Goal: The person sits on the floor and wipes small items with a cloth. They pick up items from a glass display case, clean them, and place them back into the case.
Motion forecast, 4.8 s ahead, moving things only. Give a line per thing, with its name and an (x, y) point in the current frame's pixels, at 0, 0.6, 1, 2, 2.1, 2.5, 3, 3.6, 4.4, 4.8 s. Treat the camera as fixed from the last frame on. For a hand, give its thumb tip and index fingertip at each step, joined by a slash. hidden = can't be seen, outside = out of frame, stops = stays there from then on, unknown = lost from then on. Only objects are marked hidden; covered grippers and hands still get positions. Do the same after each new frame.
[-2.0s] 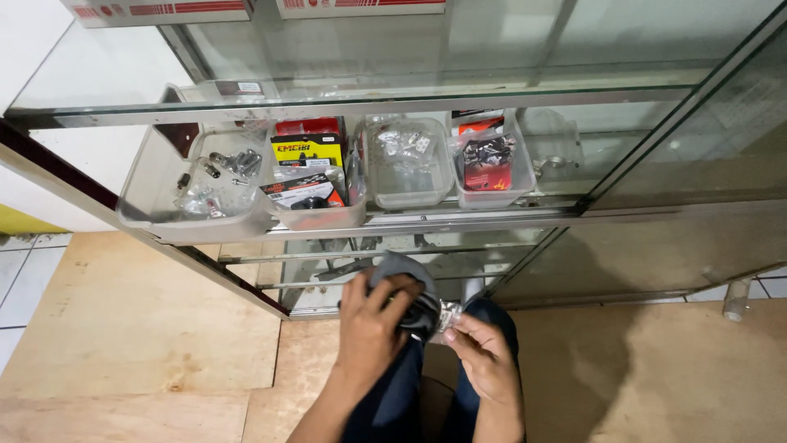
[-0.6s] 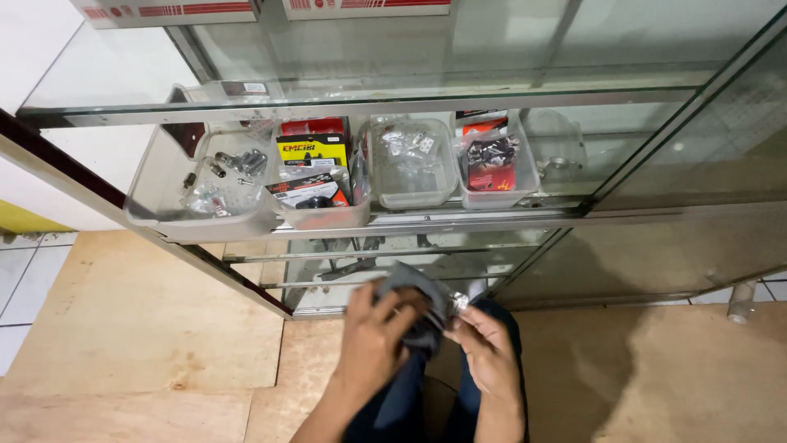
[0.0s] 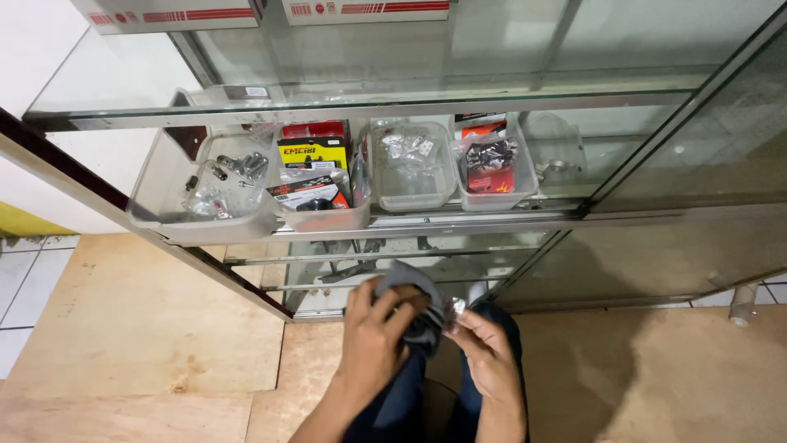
gray cloth: (414, 302) (402, 287) (461, 363) (422, 316) (422, 305) (450, 342) (441, 314) (440, 306) (443, 305) (459, 342)
small clear packet of metal parts: (455, 309) (442, 327) (449, 304) (461, 311) (458, 310) (466, 296) hidden hidden hidden (471, 282)
left hand: (407, 341)/(426, 304) (400, 325)/(412, 288) (434, 386)/(466, 360) (415, 350)/(434, 309) (414, 340)/(433, 299) (434, 375)/(457, 345) (427, 347)/(448, 310) (429, 338)/(450, 303) (430, 343)/(452, 303) (436, 371)/(465, 343)
right hand: (452, 329)/(443, 317) (454, 337)/(446, 322) (458, 314)/(445, 302) (474, 320)/(471, 308) (464, 324)/(462, 303) (487, 318)/(474, 293) (493, 320)/(464, 300) (495, 316)/(462, 296) (495, 315)/(462, 295) (514, 305)/(483, 280)

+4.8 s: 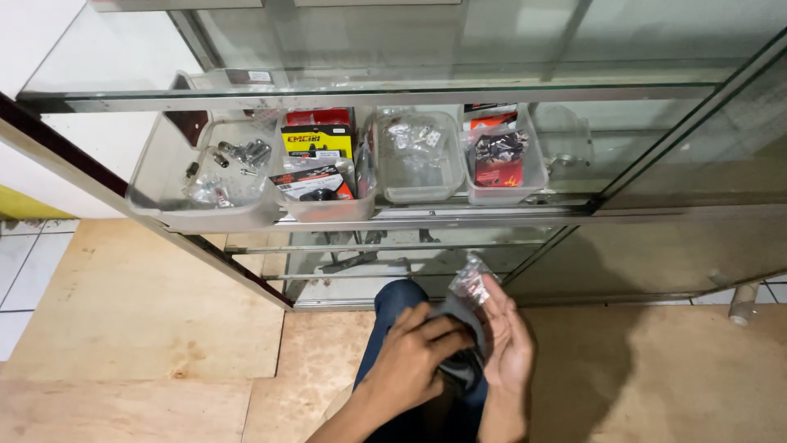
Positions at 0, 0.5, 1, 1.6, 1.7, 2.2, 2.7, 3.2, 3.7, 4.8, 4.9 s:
gray cloth: (459, 341) (450, 322) (448, 299) (449, 301) (456, 303) (462, 336) (473, 340) (469, 341) (468, 340) hidden hidden
small clear packet of metal parts: (471, 281) (458, 284) hidden hidden hidden (511, 275) (432, 134) (419, 134) (420, 142) (448, 138) (448, 138)
left hand: (435, 369)/(465, 341) (438, 356)/(462, 325) (433, 334)/(458, 295) (435, 337)/(460, 298) (442, 340)/(463, 304) (455, 352)/(466, 332) (462, 356)/(475, 336) (459, 353)/(471, 332) (458, 355)/(469, 333) (479, 346)/(471, 314) (484, 344)/(473, 307)
right hand: (514, 304)/(483, 279) (503, 311)/(470, 294) (503, 314)/(473, 291) (504, 314)/(479, 288) (506, 314)/(477, 293) (523, 284)/(529, 264) (440, 135)/(432, 125) (427, 132)/(409, 119) (428, 146)/(398, 132) (243, 178)/(232, 172) (255, 191)/(252, 187)

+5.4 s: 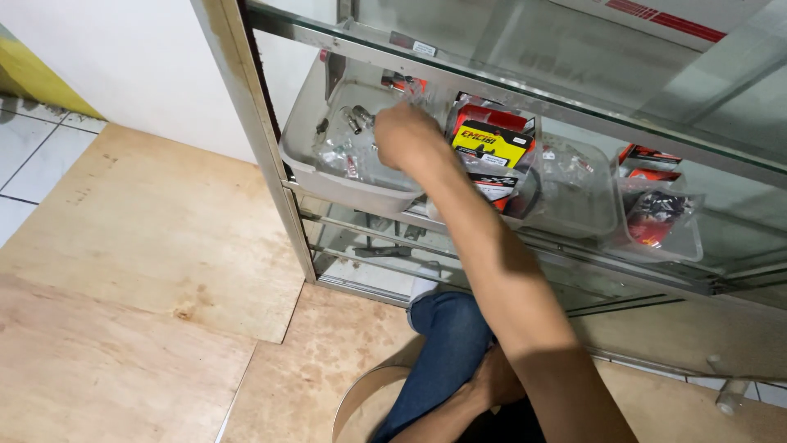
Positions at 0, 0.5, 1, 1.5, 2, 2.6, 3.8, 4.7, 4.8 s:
gray cloth: hidden hidden (531, 366) (605, 350) (579, 305) (590, 309) (604, 337) (599, 321) (619, 357)
small clear packet of metal parts: hidden (379, 130) (583, 291) (602, 321) (577, 318) (582, 329) hidden (591, 321) (589, 320)
left hand: (533, 376)/(538, 354) (527, 384)/(534, 363) (517, 378)/(536, 360) (578, 374)/(620, 352) (563, 332)/(599, 305) (576, 333)/(603, 315) (589, 354)/(613, 343) (579, 357)/(618, 330) (591, 385)/(636, 364)
right hand: (401, 152)/(396, 145) (391, 133)/(397, 129) (604, 309)/(596, 275) (606, 340)/(608, 326) (580, 340)/(578, 325) (579, 348)/(578, 331) (576, 353)/(574, 344) (594, 353)/(592, 338) (595, 356)/(588, 337)

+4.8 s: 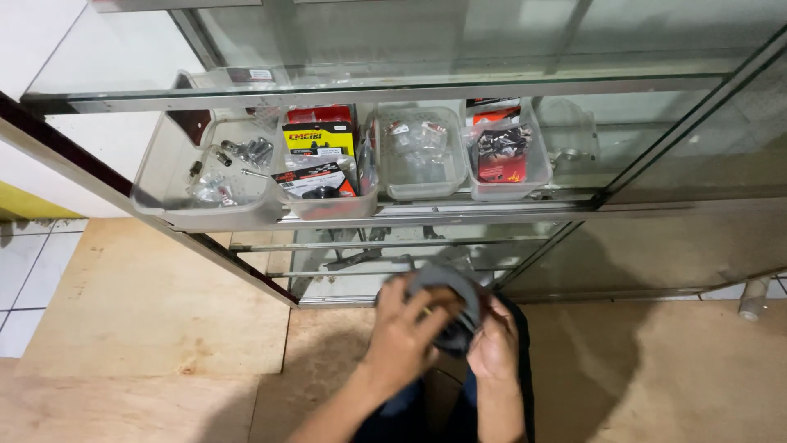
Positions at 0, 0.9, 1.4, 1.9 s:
gray cloth: (448, 303) (460, 306) (462, 316) (425, 281)
small clear packet of metal parts: (464, 272) (450, 264) (447, 262) (470, 273)
left hand: (435, 337)/(455, 305) (451, 326)/(467, 308) (447, 340)/(468, 315) (420, 317)/(435, 280)

